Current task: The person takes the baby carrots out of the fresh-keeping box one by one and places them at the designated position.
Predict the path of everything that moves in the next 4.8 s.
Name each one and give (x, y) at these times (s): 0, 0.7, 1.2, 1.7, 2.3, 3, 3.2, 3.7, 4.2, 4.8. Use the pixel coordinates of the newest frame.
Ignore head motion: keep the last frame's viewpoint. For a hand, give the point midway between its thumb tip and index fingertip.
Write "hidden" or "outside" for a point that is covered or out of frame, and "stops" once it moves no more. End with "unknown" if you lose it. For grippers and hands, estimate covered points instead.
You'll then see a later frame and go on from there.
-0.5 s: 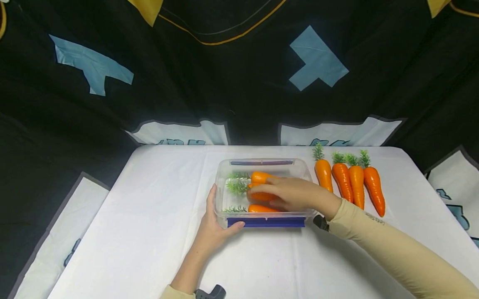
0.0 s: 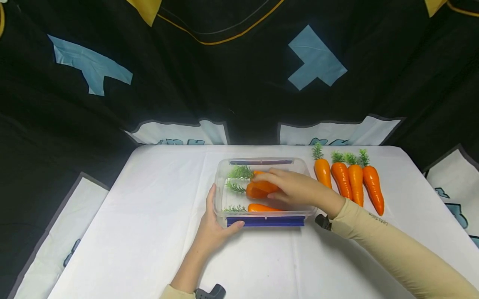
orange carrot with green top: (268, 184) (273, 175) (279, 170) (311, 162) (337, 200) (338, 223) (338, 223) (337, 229) (335, 230) (329, 234)
right hand: (255, 189) (259, 178) (268, 172) (301, 163) (324, 197) (323, 218) (323, 217) (320, 217) (317, 217) (316, 209)

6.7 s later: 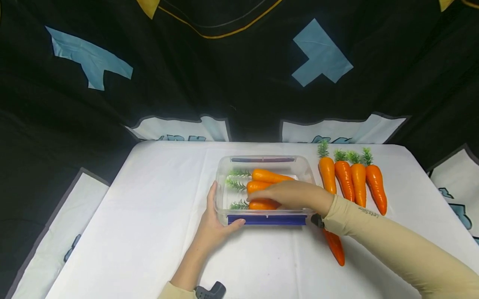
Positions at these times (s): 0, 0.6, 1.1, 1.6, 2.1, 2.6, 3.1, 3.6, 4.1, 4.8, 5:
orange carrot with green top: (266, 205) (267, 205) (269, 201) (278, 173) (326, 166) (360, 208) (361, 225) (359, 231) (358, 234) (358, 248) (358, 248)
right hand: (255, 204) (255, 206) (254, 202) (261, 175) (314, 167) (346, 203) (345, 213) (341, 214) (337, 217) (312, 176) (287, 174)

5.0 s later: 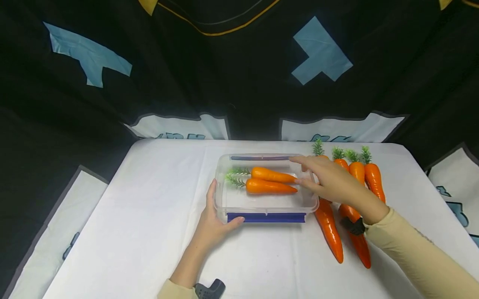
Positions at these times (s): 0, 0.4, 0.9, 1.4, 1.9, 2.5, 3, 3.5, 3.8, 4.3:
orange carrot with green top: (269, 187) (269, 187) (265, 189) (266, 196) (264, 199) (266, 196) (266, 187) (279, 168) (304, 157) (348, 180)
right hand: (286, 172) (258, 181) (252, 190) (252, 198) (247, 197) (251, 196) (248, 185) (266, 166) (291, 156) (334, 174)

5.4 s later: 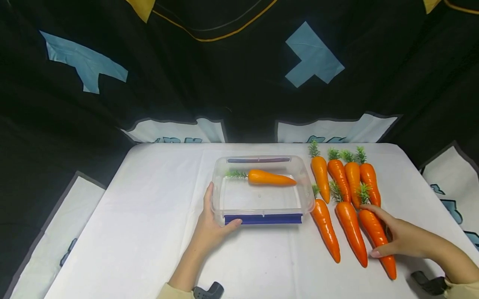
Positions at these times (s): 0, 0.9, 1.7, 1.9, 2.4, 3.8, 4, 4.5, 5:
orange carrot with green top: (378, 239) (370, 223) stops
orange carrot with green top: (269, 178) (269, 178) (265, 180) (265, 184) (269, 195) (345, 185) (371, 198) (396, 215) (401, 227)
right hand: (356, 226) (301, 168) (250, 182) (250, 185) (252, 198) (325, 182) (349, 191) (371, 206) (378, 215)

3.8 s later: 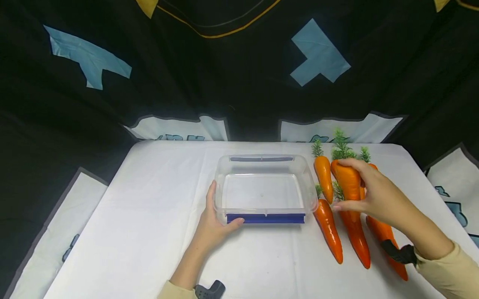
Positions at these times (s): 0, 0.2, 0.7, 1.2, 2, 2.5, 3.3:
orange carrot with green top: (350, 186) (376, 199) (400, 217) (406, 229) (405, 240) stops
left hand: (223, 199) (223, 199) (223, 199) (223, 199) (223, 199) (222, 198) (232, 172)
right hand: (329, 182) (353, 191) (375, 207) (381, 216) (377, 210) (387, 205) (305, 163)

